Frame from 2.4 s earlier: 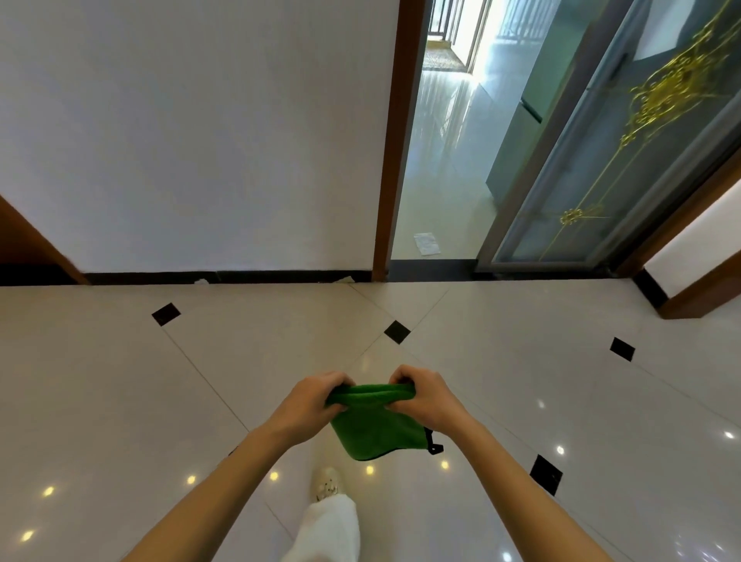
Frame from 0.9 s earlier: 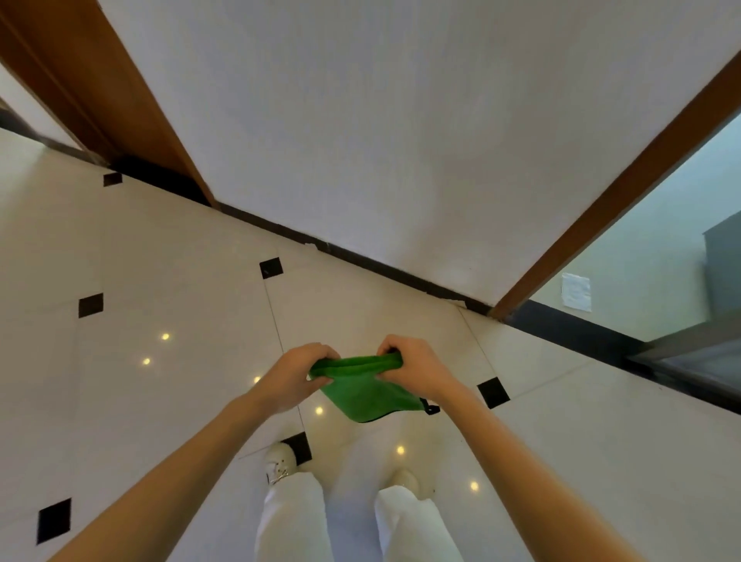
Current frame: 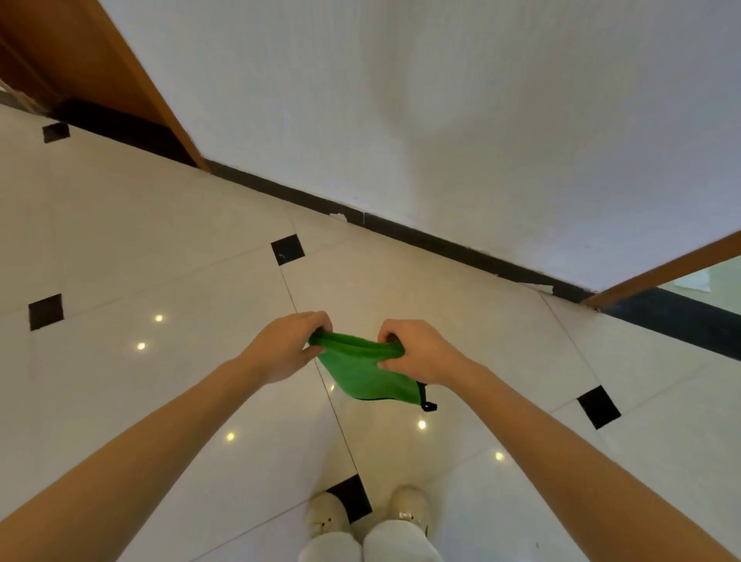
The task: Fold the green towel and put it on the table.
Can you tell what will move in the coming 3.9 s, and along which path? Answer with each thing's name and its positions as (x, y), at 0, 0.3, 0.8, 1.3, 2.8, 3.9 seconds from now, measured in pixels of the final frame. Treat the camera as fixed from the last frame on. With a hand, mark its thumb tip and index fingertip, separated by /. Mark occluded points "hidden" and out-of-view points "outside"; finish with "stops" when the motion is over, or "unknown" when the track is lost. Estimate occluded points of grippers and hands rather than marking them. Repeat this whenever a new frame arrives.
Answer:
green and grey towel: (366, 366) (375, 331) (360, 345) (359, 358) (340, 352) (337, 370)
left hand: (323, 343)/(328, 335) (346, 316)/(349, 310) (335, 366)/(339, 358) (346, 379)/(345, 360) (300, 354)/(291, 352) (291, 353)/(279, 345)
right hand: (377, 361)/(378, 346) (383, 327)/(383, 318) (368, 370)/(365, 359) (362, 366)/(363, 351) (377, 343)/(379, 328) (326, 417)/(321, 413)

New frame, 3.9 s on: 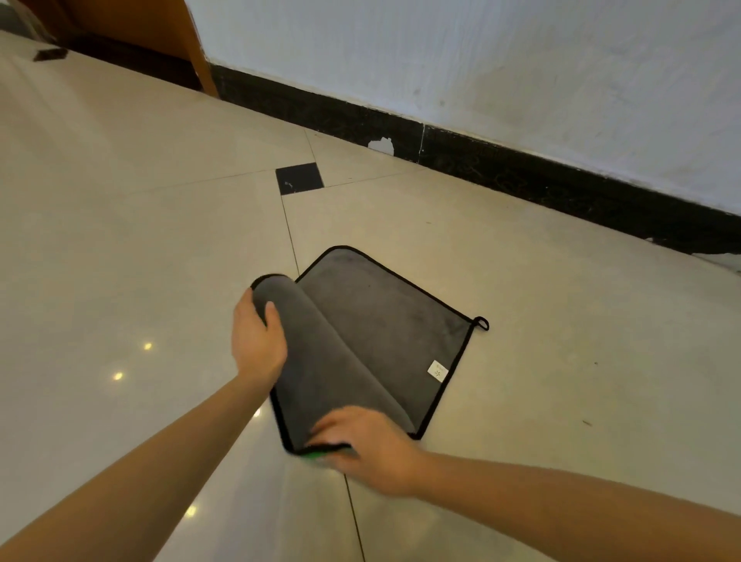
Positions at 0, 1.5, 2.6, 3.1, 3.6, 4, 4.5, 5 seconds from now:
green and grey towel: (357, 350) (361, 344) (353, 301) (356, 321) (346, 388) (356, 355) (367, 291) (376, 292)
left hand: (266, 301)/(245, 287) (324, 361)/(318, 321) (341, 335)/(321, 277) (350, 359)/(328, 292) (357, 458)/(354, 401) (367, 407)/(346, 326) (370, 326)/(354, 267) (369, 319)/(345, 275)
right hand: (318, 456)/(308, 444) (427, 402)/(418, 355) (382, 329)/(390, 282) (385, 350)/(384, 308) (371, 451)/(357, 404) (375, 405)/(359, 353) (385, 321)/(383, 278) (402, 315)/(402, 283)

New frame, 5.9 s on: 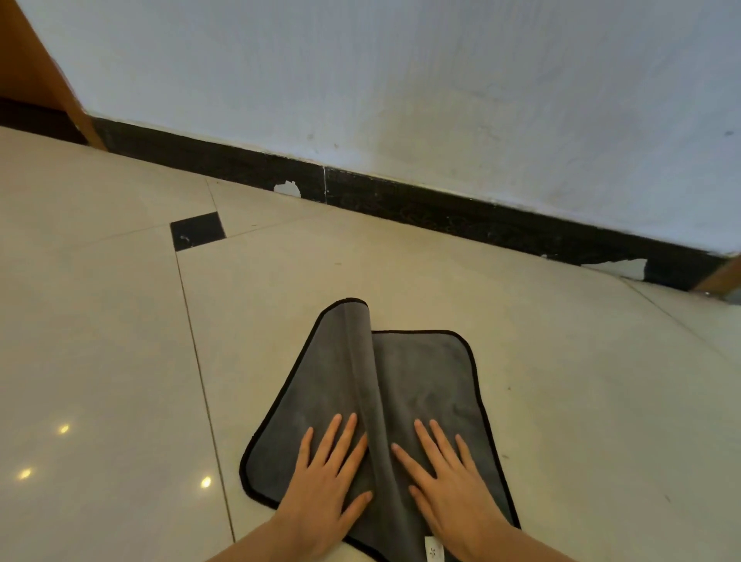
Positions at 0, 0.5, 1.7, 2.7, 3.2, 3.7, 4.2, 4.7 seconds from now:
green and grey towel: (375, 433) (335, 407) (438, 324) (242, 439) (210, 460) (178, 462) (134, 402) (72, 340)
left hand: (370, 490)/(360, 434) (324, 470)/(318, 416) (413, 331)/(399, 310) (233, 508)/(230, 449) (219, 541)/(207, 469) (175, 547)/(163, 469) (136, 489)/(129, 419) (75, 385)/(78, 347)
right hand: (408, 487)/(398, 437) (357, 474)/(342, 442) (473, 353)/(466, 325) (266, 509)/(232, 469) (256, 524)/(220, 488) (209, 532)/(168, 496) (151, 456)/(119, 421) (76, 380)/(69, 348)

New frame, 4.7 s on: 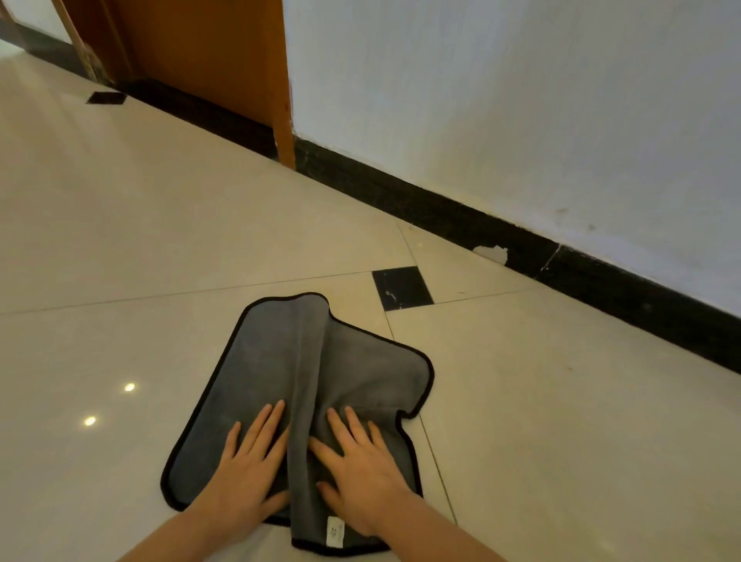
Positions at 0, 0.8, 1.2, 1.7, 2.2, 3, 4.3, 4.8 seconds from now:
green and grey towel: (301, 411) (446, 331) (493, 384) (391, 415) (357, 408) (293, 395) (270, 326) (214, 433)
left hand: (305, 473)/(294, 413) (440, 365)/(443, 322) (476, 424)/(487, 371) (349, 470)/(370, 406) (297, 449)/(290, 367) (272, 455)/(277, 372) (263, 368)/(245, 314) (188, 511)/(187, 416)
right hand: (315, 474)/(302, 425) (452, 366)/(457, 336) (491, 428)/(498, 389) (391, 499)/(388, 441) (410, 487)/(422, 416) (284, 470)/(297, 408) (304, 370)/(313, 331) (230, 549)/(244, 490)

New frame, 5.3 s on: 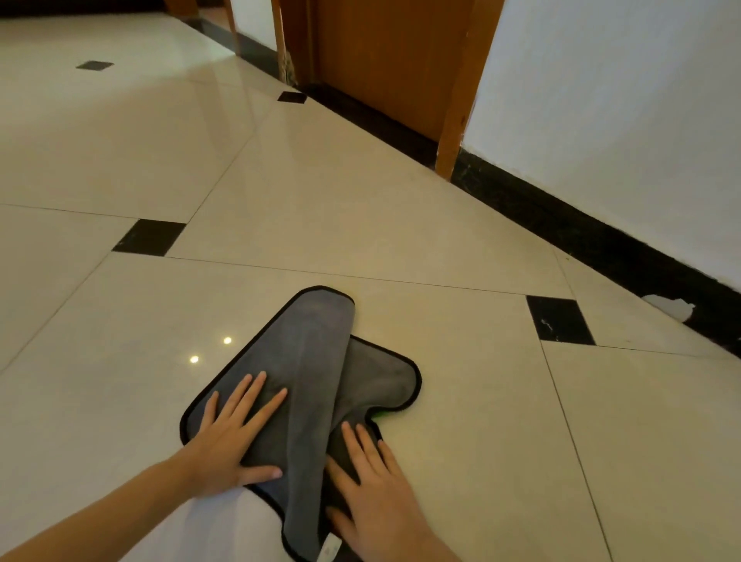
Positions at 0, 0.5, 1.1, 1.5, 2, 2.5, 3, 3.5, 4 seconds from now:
green and grey towel: (308, 408) (342, 323) (534, 431) outside outside outside outside outside outside
left hand: (288, 470)/(280, 384) (329, 360)/(316, 306) (526, 493)/(493, 401) outside/(712, 561) outside outside outside outside outside
right hand: (321, 526)/(323, 465) (367, 377)/(374, 339) (638, 556)/(606, 474) outside outside outside outside outside outside

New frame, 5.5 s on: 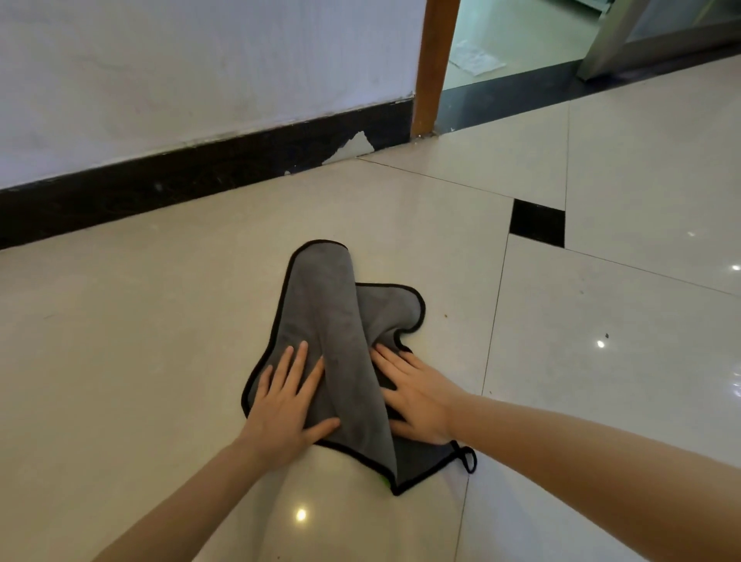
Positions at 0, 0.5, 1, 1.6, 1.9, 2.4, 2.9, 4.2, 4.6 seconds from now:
green and grey towel: (343, 365) (372, 291) (466, 252) (549, 311) (520, 368) (302, 403) (159, 440) (128, 477) (171, 474)
left hand: (340, 406)/(318, 362) (377, 332)/(353, 282) (466, 289)/(446, 243) (538, 350)/(528, 293) (505, 416)/(501, 347) (278, 460)/(264, 404) (101, 478)/(82, 447) outside outside/(42, 549)
right hand: (372, 417)/(350, 370) (399, 328)/(389, 289) (491, 288)/(496, 251) (565, 361)/(579, 321) (514, 428)/(549, 363) (331, 463)/(309, 409) (189, 405)/(185, 386) (179, 377)/(167, 362) (257, 393)/(250, 369)

